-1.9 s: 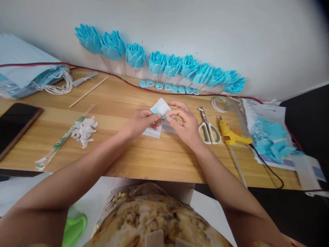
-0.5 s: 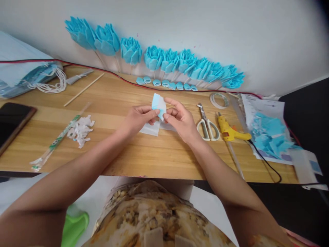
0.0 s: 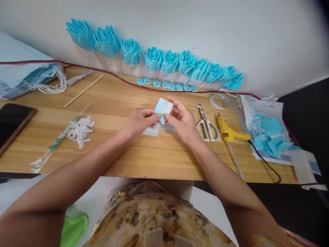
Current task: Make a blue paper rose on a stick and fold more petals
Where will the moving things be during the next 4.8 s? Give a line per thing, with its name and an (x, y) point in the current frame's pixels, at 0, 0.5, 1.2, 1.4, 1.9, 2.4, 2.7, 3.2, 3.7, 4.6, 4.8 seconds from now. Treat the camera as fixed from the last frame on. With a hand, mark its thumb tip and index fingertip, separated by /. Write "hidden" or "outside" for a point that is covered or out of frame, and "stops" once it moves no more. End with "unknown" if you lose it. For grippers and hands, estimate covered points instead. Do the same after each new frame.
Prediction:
small blue and white paper square: (163, 109) (166, 117) (166, 121) (166, 121) (163, 114) (165, 113) (164, 114) (163, 115) (164, 118) (159, 108) (158, 107)
left hand: (165, 116)/(157, 122) (164, 120)/(157, 127) (167, 120)/(160, 127) (168, 118)/(160, 127) (162, 112)/(155, 123) (163, 108)/(158, 118) (162, 109)/(156, 117) (163, 115)/(157, 121) (164, 117)/(157, 123) (160, 110)/(155, 116) (160, 108)/(154, 115)
right hand: (163, 115)/(165, 97) (166, 114)/(164, 109) (169, 116)/(166, 117) (169, 117)/(166, 117) (171, 109)/(165, 109) (163, 115)/(167, 117) (164, 115)/(169, 119) (163, 115)/(169, 120) (168, 111)/(168, 113) (162, 117)/(160, 116) (164, 118)/(160, 116)

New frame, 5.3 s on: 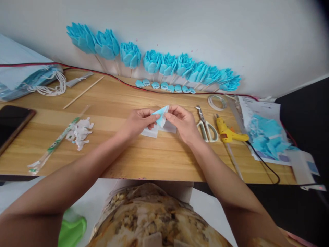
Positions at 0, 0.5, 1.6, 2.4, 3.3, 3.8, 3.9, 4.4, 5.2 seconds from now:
right hand: (164, 114)/(164, 112) (165, 115)/(163, 117) (166, 111)/(163, 118) (163, 116)/(165, 122) (160, 119)/(161, 119) (161, 119)/(162, 100) (161, 119)/(161, 101) (164, 119)/(160, 105) (168, 114)/(165, 99)

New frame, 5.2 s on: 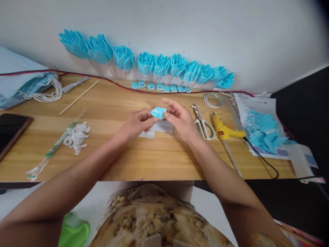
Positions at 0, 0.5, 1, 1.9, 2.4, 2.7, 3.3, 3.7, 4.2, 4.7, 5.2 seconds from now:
small blue and white paper square: (158, 113) (156, 117) (153, 115) (151, 113) (152, 115) stops
left hand: (160, 119)/(152, 123) (159, 117)/(153, 122) (155, 115)/(151, 119) (152, 112)/(147, 121) (155, 114)/(148, 123) (157, 115)/(149, 124) (156, 115)/(149, 124) (154, 113)/(147, 123) (156, 113)/(151, 121) stops
right hand: (163, 114)/(160, 100) (159, 118)/(156, 104) (159, 118)/(156, 105) (161, 117)/(158, 114) (158, 118)/(155, 117) (158, 117)/(155, 118) (158, 118)/(156, 122) (160, 116)/(158, 116) (156, 119)/(157, 119) (155, 120)/(156, 121) (157, 117)/(159, 117)

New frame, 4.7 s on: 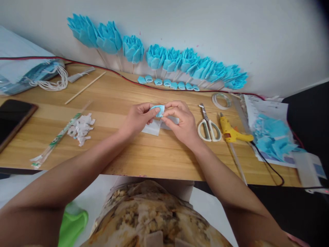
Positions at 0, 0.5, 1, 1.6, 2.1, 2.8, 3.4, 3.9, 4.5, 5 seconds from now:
small blue and white paper square: (159, 111) (162, 111) (163, 111) (161, 111) (161, 110) (163, 111) (162, 111) (164, 107) (160, 104) (162, 108)
left hand: (162, 108)/(153, 118) (164, 111)/(158, 118) (164, 107)/(159, 118) (164, 107)/(158, 116) (164, 107)/(158, 115) (167, 110)/(160, 117) (165, 106)/(159, 116) (158, 102)/(159, 104) (157, 106)/(154, 112) (164, 112)/(159, 117)
right hand: (162, 117)/(163, 118) (164, 114)/(167, 113) (164, 114)/(165, 105) (163, 117)/(162, 105) (163, 116)/(162, 108) (164, 114)/(169, 117) (164, 114)/(167, 117) (167, 112)/(169, 115) (166, 114)/(166, 105) (166, 114)/(166, 114)

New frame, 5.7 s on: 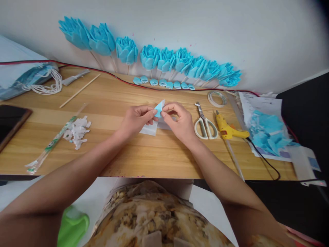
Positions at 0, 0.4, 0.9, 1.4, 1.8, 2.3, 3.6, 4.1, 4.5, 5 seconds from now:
left hand: (160, 111)/(157, 117) (160, 110)/(156, 116) (160, 110)/(156, 117) (160, 111)/(155, 120) (153, 100)/(154, 113) (160, 110)/(155, 120) (163, 112)/(157, 118) (159, 108)/(152, 115) stops
right hand: (162, 113)/(162, 113) (163, 113)/(162, 112) (161, 114)/(161, 115) (159, 114)/(162, 102) (161, 111)/(164, 98) (161, 113)/(163, 99) (161, 113)/(161, 101) (167, 110)/(165, 97) (160, 115)/(158, 114) (160, 114)/(162, 114)

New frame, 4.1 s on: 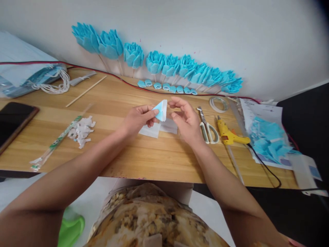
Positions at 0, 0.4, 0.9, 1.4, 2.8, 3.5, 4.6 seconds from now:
small blue and white paper square: (161, 110) (160, 109) (161, 110) (161, 111) (164, 120) (164, 124) (162, 119)
left hand: (162, 111)/(155, 117) (162, 111)/(156, 116) (162, 113)/(156, 118) (163, 114)/(157, 119) (162, 126)/(157, 128) (165, 127)/(160, 130) (163, 121)/(156, 126)
right hand: (170, 113)/(169, 100) (163, 118)/(161, 117) (163, 117)/(165, 117) (163, 117)/(160, 111) (164, 121)/(160, 109) (167, 116)/(162, 121) (167, 116)/(164, 115)

